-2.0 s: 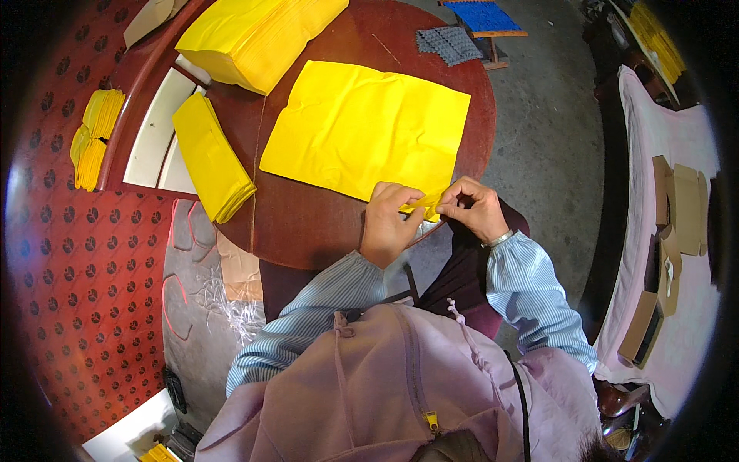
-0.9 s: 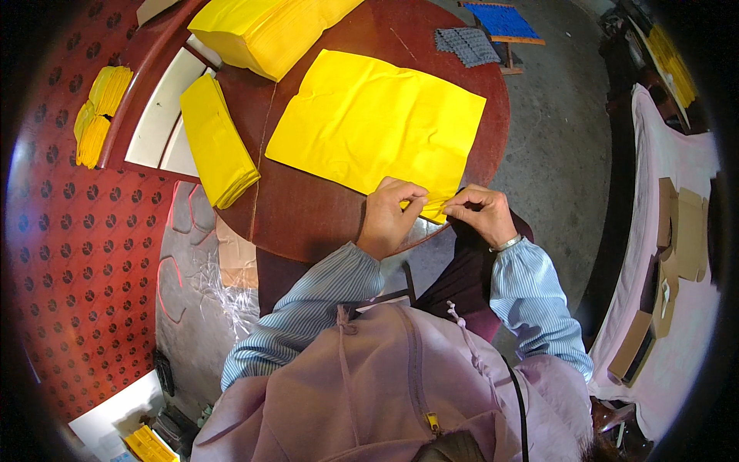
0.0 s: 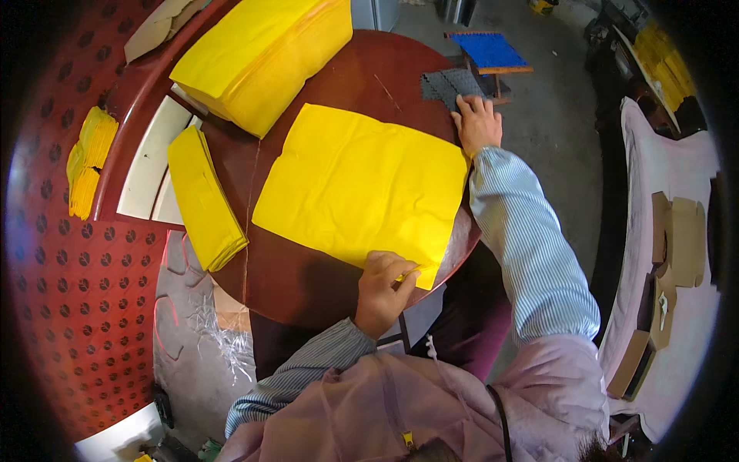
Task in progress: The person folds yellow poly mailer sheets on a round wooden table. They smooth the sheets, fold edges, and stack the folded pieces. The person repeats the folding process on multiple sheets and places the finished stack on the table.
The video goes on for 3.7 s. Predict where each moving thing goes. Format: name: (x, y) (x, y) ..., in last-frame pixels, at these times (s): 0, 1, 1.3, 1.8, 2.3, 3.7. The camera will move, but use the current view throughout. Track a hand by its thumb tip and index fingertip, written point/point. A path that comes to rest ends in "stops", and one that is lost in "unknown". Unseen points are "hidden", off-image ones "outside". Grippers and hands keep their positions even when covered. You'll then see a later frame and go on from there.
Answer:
right hand: (456, 110)/(459, 97) (442, 277)/(438, 267) (437, 273)/(437, 265) stops

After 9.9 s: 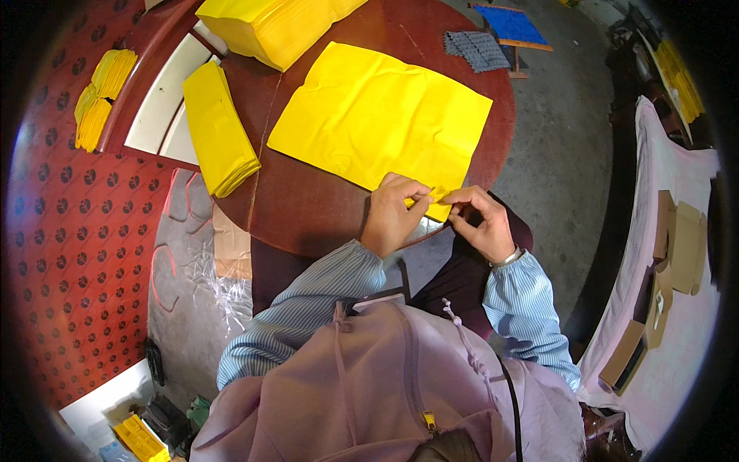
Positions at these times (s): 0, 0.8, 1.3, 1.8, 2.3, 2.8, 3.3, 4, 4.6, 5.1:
right hand: (451, 215)/(450, 201) (445, 212)/(451, 206) (445, 216)/(451, 211) (447, 209)/(454, 202) (478, 75)/(477, 69) (476, 102)/(479, 95) (452, 220)/(447, 208) (446, 212)/(450, 203) stops

